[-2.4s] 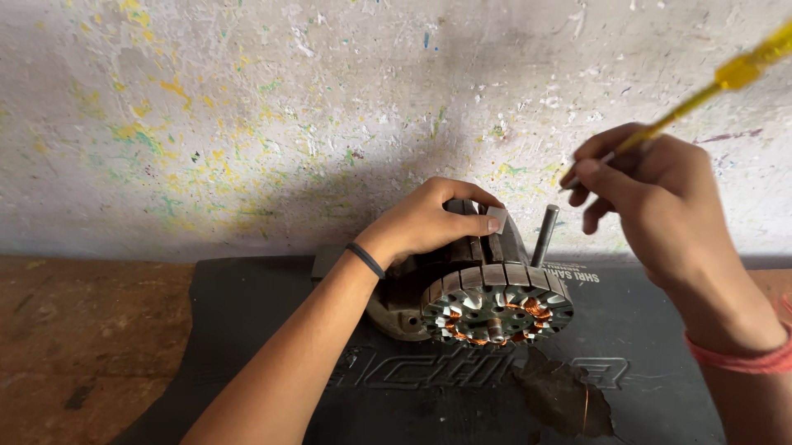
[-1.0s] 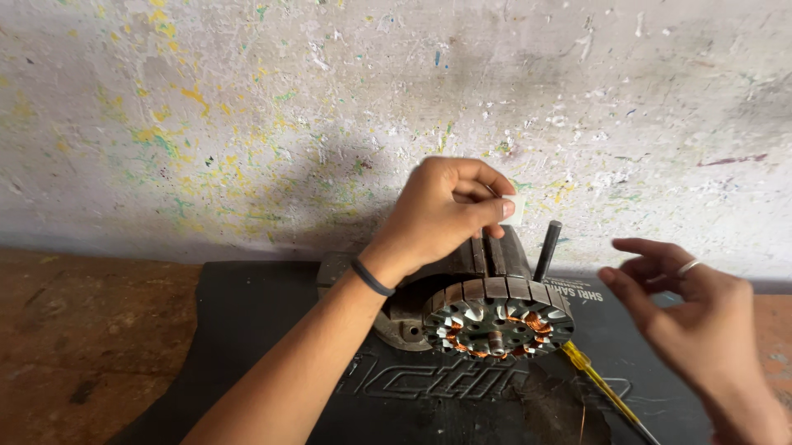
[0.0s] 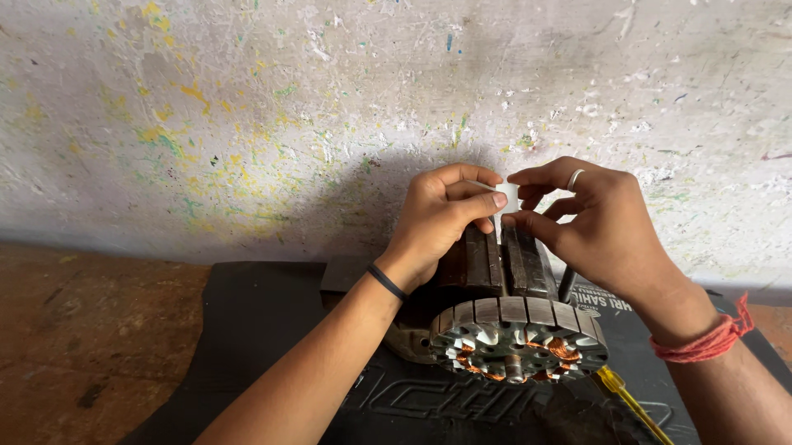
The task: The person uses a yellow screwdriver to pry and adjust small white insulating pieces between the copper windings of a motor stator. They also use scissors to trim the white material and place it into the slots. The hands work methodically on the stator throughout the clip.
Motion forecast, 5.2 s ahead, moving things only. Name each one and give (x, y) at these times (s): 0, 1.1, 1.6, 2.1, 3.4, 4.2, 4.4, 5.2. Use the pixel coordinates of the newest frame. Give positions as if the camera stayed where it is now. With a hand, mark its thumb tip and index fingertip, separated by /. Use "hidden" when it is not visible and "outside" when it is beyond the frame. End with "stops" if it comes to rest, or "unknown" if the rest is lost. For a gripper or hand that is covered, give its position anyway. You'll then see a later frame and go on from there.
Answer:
small white insulating piece: (507, 198) (513, 189) (509, 185) (510, 184) (513, 182) (516, 192) (519, 195) (523, 200)
left hand: (503, 199)/(503, 186) (504, 197)/(510, 184) (500, 192)/(505, 181) (500, 189)/(504, 180) (503, 195)/(507, 185) (507, 200)/(511, 192) (508, 203)/(512, 195) (514, 211)/(514, 205)
right hand: (515, 215)/(516, 183) (522, 203)/(525, 187) (514, 196)/(518, 183) (519, 198)/(521, 181) (522, 197)/(520, 187) (520, 207)/(527, 199) (520, 208)/(534, 208) (525, 211)/(530, 211)

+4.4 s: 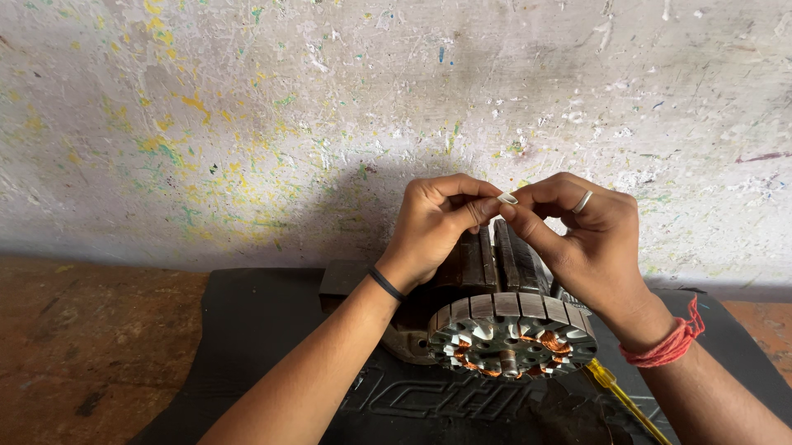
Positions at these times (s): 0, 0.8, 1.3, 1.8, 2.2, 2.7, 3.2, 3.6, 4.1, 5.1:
small white insulating piece: (507, 198) (511, 202) (512, 203) (570, 213) (587, 342) (548, 330) (547, 327) (541, 322) (542, 319) (538, 324)
white insulating strip: hidden hidden hidden hidden hidden hidden hidden (461, 213) (461, 218) (480, 221)
left hand: (497, 205)/(501, 197) (503, 213)/(503, 207) (504, 214)/(503, 207) (511, 218)/(517, 190) (509, 219)/(517, 208) (514, 218)/(523, 212) (512, 217)/(521, 212) (509, 216)/(520, 213) (511, 217)/(521, 212) (524, 241)/(541, 235)
right hand: (509, 210)/(522, 210) (514, 212)/(518, 213) (517, 214)/(521, 205) (577, 213)/(589, 204) (586, 339)/(617, 337) (547, 334)/(577, 330) (541, 327)/(566, 323) stops

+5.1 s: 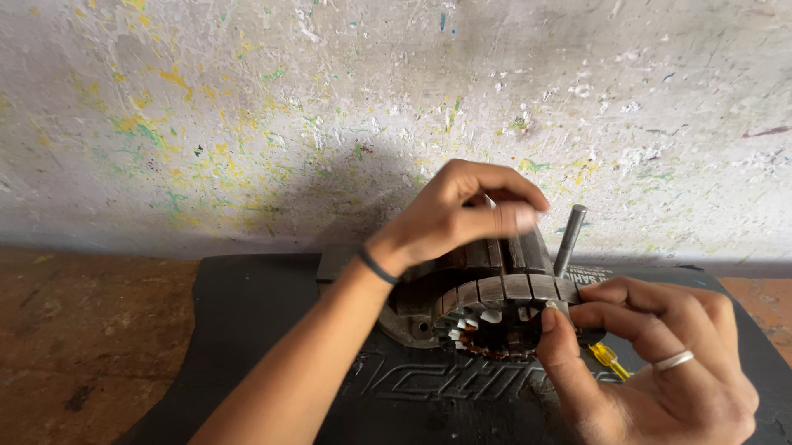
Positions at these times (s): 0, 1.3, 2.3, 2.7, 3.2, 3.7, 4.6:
small white insulating piece: (553, 307) (568, 320) (564, 307) (565, 312) (567, 318) (557, 304) (555, 302)
left hand: (536, 220)/(553, 213) (552, 311)/(569, 296) (553, 306)/(544, 291) (580, 305)/(551, 273) (568, 308)/(550, 286) (541, 301)/(532, 286) (536, 302)/(539, 288)
right hand: (557, 310)/(580, 306) (556, 327)/(584, 319) (557, 315)/(581, 316) (551, 318)/(570, 317) (553, 324)/(581, 311) (555, 315)/(575, 310) (555, 315)/(571, 307)

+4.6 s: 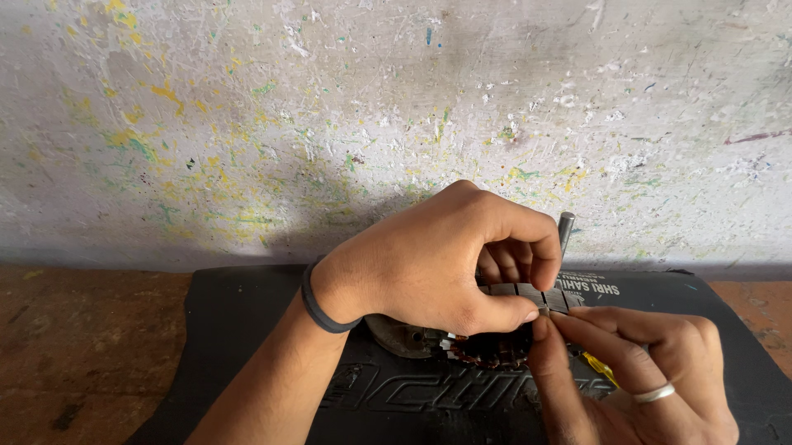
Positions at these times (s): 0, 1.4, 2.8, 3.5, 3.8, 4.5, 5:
white insulating strip: hidden hidden (500, 248) (524, 236) (524, 233) hidden hidden
left hand: (525, 311)/(528, 297) (511, 320)/(511, 283) (508, 326)/(527, 276) (506, 332)/(544, 261) (498, 331)/(546, 252) (528, 320)/(545, 280) (532, 312)/(532, 281)
right hand: (545, 323)/(560, 315) (545, 325)/(598, 248) (529, 337)/(569, 270) (535, 331)/(568, 312) (546, 324)/(565, 314) (549, 321)/(574, 316) (545, 317)/(568, 321)

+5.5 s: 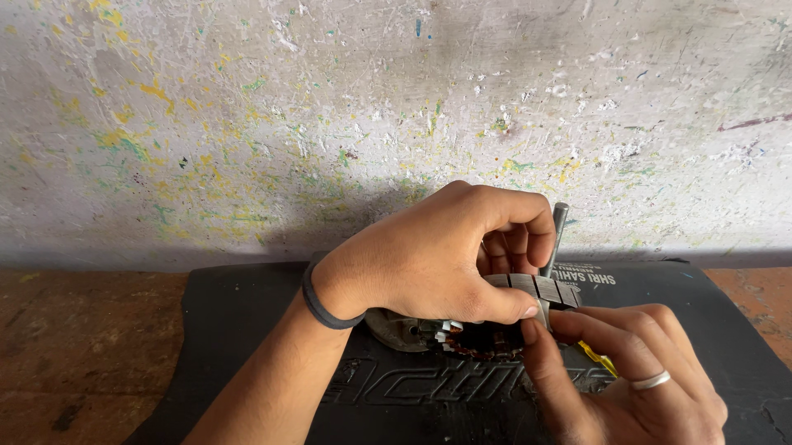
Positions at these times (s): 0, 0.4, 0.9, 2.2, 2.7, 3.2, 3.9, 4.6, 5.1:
small white insulating piece: (543, 313) (540, 306) (596, 265) (563, 232) (562, 221) (562, 223) (559, 220) (573, 222) (556, 216)
left hand: (533, 308)/(526, 274) (532, 310)/(532, 273) (579, 279)/(580, 263) (551, 231)/(544, 211) (565, 243)/(557, 233) (553, 227)/(553, 228) (554, 228)/(546, 225) (554, 218)/(558, 216) (547, 222)/(551, 207)
right hand: (534, 315)/(559, 312) (539, 321)/(560, 313) (584, 276)/(622, 260) (588, 220)/(573, 231) (582, 228)/(571, 220) (577, 226)/(564, 231) (576, 229)/(562, 233) (581, 228)/(588, 217) (564, 233)/(566, 218)

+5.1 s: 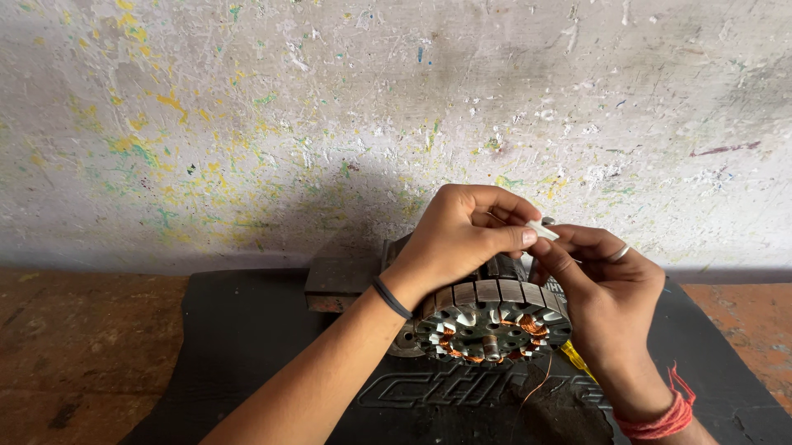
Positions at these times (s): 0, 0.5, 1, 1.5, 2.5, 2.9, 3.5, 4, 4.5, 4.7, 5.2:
small white insulating piece: (541, 230) (543, 236) (539, 241) (533, 244) (542, 240) (548, 246) (544, 231) (543, 243) (536, 229) (529, 227) (529, 236)
left hand: (532, 235)/(536, 222) (532, 232)/(534, 226) (531, 239)/(533, 230) (526, 241)/(525, 237) (531, 238)/(533, 219) (540, 257)/(547, 229) (534, 245)/(543, 225) (541, 260)/(557, 229) (530, 241)/(547, 214) (524, 236)/(543, 211) (524, 245)/(547, 224)
right hand: (548, 246)/(550, 232) (548, 247)/(551, 232) (550, 246)/(553, 234) (545, 247)/(549, 240) (556, 243)/(544, 247) (571, 236)/(559, 256) (558, 240)/(547, 250) (569, 236)/(567, 263) (544, 252)/(555, 214) (541, 249)/(544, 217) (538, 257)/(536, 232)

